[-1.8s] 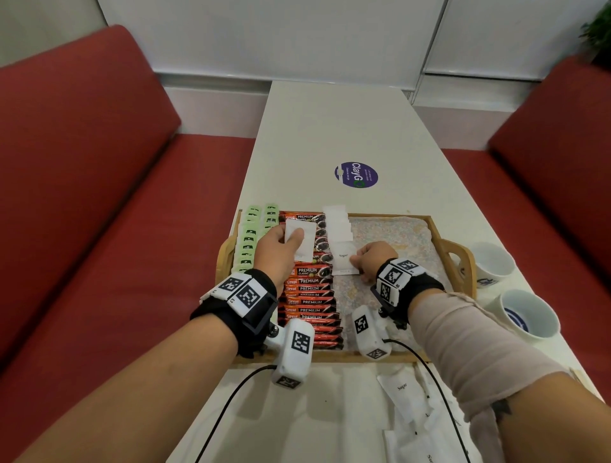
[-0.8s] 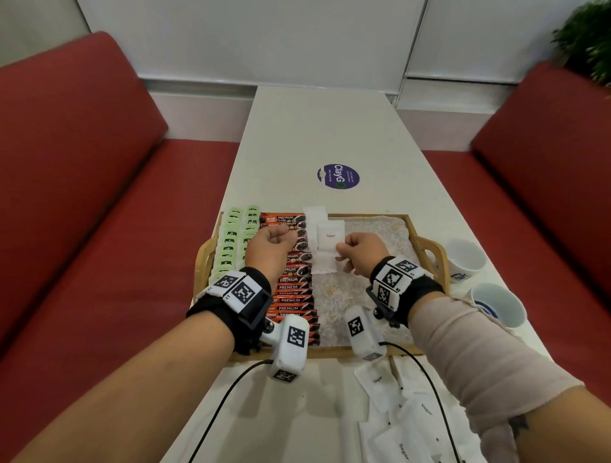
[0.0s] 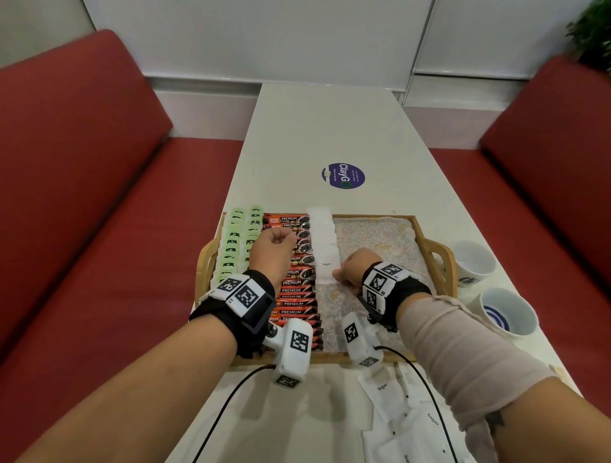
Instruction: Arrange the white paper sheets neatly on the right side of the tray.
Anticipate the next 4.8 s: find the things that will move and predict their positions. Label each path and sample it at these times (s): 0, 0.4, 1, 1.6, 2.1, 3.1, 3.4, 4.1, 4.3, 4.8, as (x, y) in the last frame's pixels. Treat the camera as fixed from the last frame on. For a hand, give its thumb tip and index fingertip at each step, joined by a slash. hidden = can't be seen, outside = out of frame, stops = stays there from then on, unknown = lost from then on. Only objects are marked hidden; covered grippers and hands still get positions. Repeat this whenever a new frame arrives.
bunch of white sugar packets: hidden hidden hidden hidden hidden (381, 445) (382, 440) (371, 437) (412, 415) (349, 412)
left hand: (291, 232)/(291, 228) (301, 243)/(304, 235) (394, 339)/(397, 328) (445, 462)/(453, 453) outside outside/(382, 436) (367, 461)/(374, 435) outside/(366, 435) (397, 410)/(378, 391) (361, 408)/(381, 387)
right hand: (332, 272)/(344, 279) (337, 265)/(350, 277) (435, 343)/(448, 353) outside outside (389, 436)/(431, 447) (391, 430)/(404, 446) (462, 433)/(465, 447) (451, 419)/(448, 437) (346, 432)/(364, 432)

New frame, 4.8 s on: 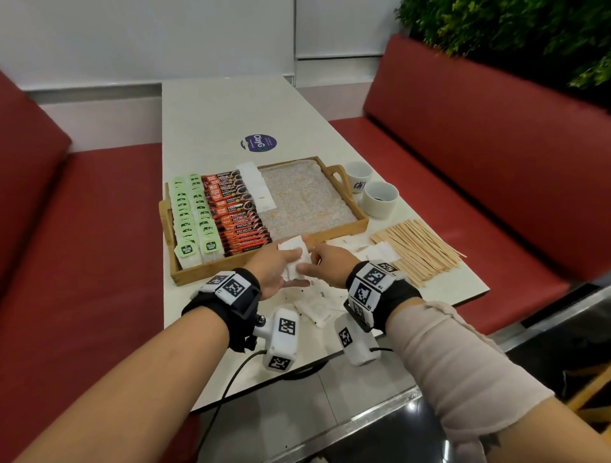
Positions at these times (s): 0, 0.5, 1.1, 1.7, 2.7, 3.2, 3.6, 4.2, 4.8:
bunch of white sugar packets: (295, 257) (265, 268) (257, 255) (284, 245) (257, 216) (238, 193) (229, 190) stops
white sugar packet: hidden hidden hidden (301, 209) (294, 178) (275, 190) (266, 194) stops
left hand: (301, 250)/(310, 238) (266, 265)/(270, 247) (257, 251)/(254, 235) (276, 234)/(289, 229) (264, 216)/(257, 204) (244, 192)/(229, 182) (235, 190)/(220, 180) (228, 189)/(212, 180) (234, 190)/(219, 180)
right hand: (296, 266)/(307, 266) (295, 290)/(286, 270) (320, 252)/(306, 245) (301, 225)/(299, 223) (305, 185)/(293, 184) (283, 198)/(287, 185) (276, 204)/(271, 200) (267, 206)/(270, 201) (254, 179)/(260, 184)

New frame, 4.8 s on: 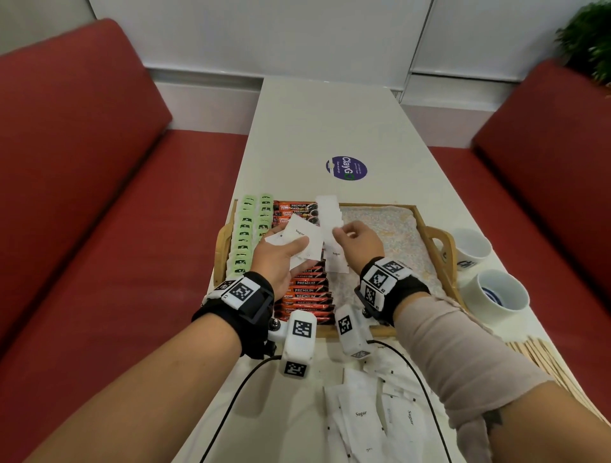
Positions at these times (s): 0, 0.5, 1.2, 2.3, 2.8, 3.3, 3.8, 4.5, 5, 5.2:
bunch of white sugar packets: (297, 240) (313, 253) (307, 241) (294, 235) (295, 237) (302, 247) (294, 244) (294, 247) (304, 250) (306, 250)
white sugar packet: hidden (317, 230) (345, 217) (338, 262) (339, 265) (339, 265) hidden hidden hidden hidden
white sugar packet: hidden hidden (321, 236) (306, 228) (309, 231) (328, 233) (343, 268) (339, 270) stops
left hand: (307, 239)/(292, 222) (325, 247)/(323, 230) (319, 246)/(308, 224) (306, 238)/(293, 217) (307, 240)/(294, 220) (319, 243)/(309, 226) (305, 238)/(296, 224) (305, 236)/(298, 227) (298, 243)/(305, 229) (306, 246)/(303, 228)
right hand: (334, 228)/(339, 233) (315, 228)/(317, 226) (358, 208)/(357, 215) (339, 251)/(352, 237) (350, 241)/(349, 233) (336, 228)/(344, 232) (351, 262)/(357, 261) (345, 262)/(354, 259) (345, 257)/(350, 260) (335, 233)/(340, 240)

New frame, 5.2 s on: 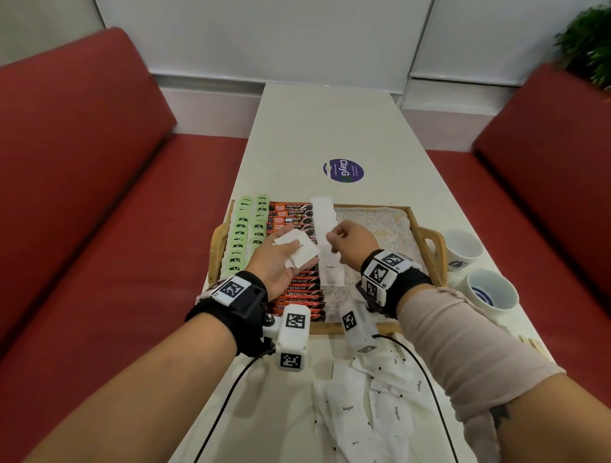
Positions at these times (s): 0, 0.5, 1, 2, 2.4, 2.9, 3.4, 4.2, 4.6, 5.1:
bunch of white sugar packets: (299, 248) (304, 253) (306, 246) (294, 247) (294, 246) (298, 247) (310, 265) hidden hidden hidden
white sugar packet: hidden (315, 247) (326, 249) (335, 274) (334, 274) (332, 276) (336, 284) (336, 284) hidden hidden
white sugar packet: hidden hidden hidden hidden hidden hidden (325, 260) (339, 266) (336, 282) (333, 284)
left hand: (298, 244)/(296, 227) (304, 240)/(303, 232) (297, 235)/(302, 231) (288, 234)/(289, 227) (287, 234)/(288, 229) (292, 233)/(296, 227) (320, 247)/(313, 245) (296, 247)/(289, 234) (293, 249)/(288, 236) (300, 246)/(301, 233)
right hand: (328, 232)/(332, 239) (313, 252)/(323, 247) (334, 227)/(336, 240) (350, 277)/(348, 274) (346, 277)/(349, 273) (341, 272)/(346, 274) (327, 252)/(317, 234) (345, 263)/(354, 264) (341, 282)/(352, 282) (334, 281)/(348, 279)

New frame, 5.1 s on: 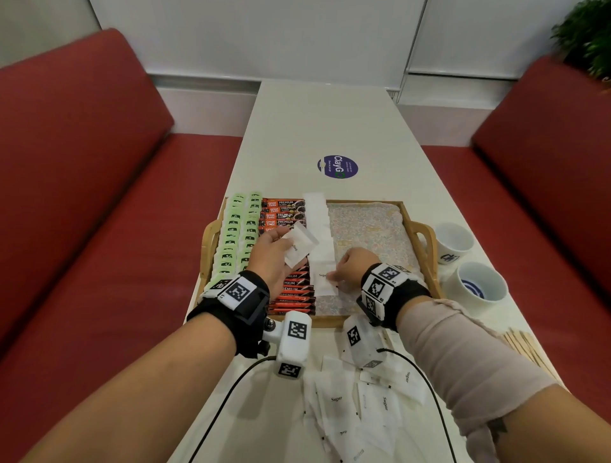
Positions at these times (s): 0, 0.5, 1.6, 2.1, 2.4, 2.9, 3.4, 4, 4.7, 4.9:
white sugar packet: (299, 244) (322, 263) (327, 286) (326, 292) stops
stack of white sugar packets: hidden hidden (340, 416) (340, 416) (340, 416) (340, 416) (319, 408) (289, 406) (277, 392) (292, 345)
left hand: (290, 241)/(290, 228) (323, 258)/(310, 237) (298, 254)/(305, 243) (316, 287)/(317, 277) (330, 334)/(328, 323) (317, 367)/(312, 347) (327, 401)/(310, 381) (289, 403)/(293, 381) (283, 390)/(281, 374) (291, 335)/(289, 325)
right hand: (325, 276)/(339, 273) (320, 247)/(316, 241) (342, 277)/(340, 269) (331, 285)/(346, 285) (334, 336)/(348, 333) (348, 435)/(351, 385) (322, 439)/(329, 380) (296, 400)/(312, 386) (278, 398)/(295, 385) (290, 349)/(299, 344)

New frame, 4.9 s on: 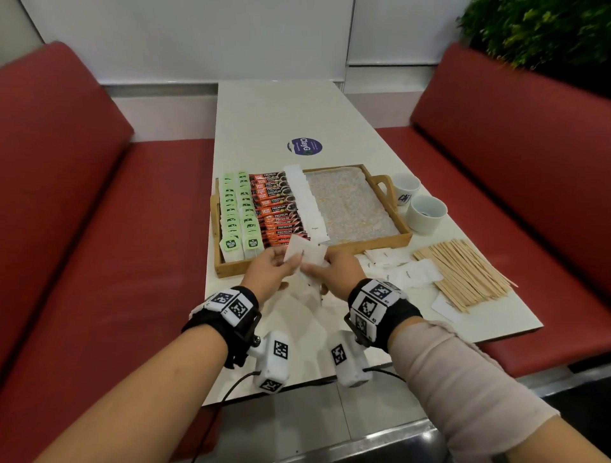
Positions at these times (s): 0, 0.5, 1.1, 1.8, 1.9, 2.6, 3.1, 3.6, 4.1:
stack of white sugar packets: (305, 253) (308, 227) (296, 218) (283, 213) (282, 214) (287, 202) (278, 207) (278, 208) (284, 210)
white sugar packet: hidden hidden (329, 215) (317, 235) (316, 236) (322, 240) (322, 240) hidden hidden
white sugar packet: hidden hidden hidden hidden hidden (305, 224) (322, 230) (319, 237) (321, 238)
left hand: (300, 254)/(296, 253) (308, 224)/(314, 222) (305, 215)/(301, 211) (290, 212)/(286, 207) (288, 212)/(285, 208) (298, 212)/(296, 197) (279, 206)/(277, 203) (279, 208)/(277, 205) (284, 216)/(288, 204)
right hand: (302, 263)/(307, 262) (304, 241)/(319, 221) (335, 215)/(338, 217) (320, 233)/(327, 230) (318, 234)/(325, 230) (304, 219)/(309, 215) (327, 232)/(334, 231) (321, 242)/(332, 229) (320, 223)/(330, 219)

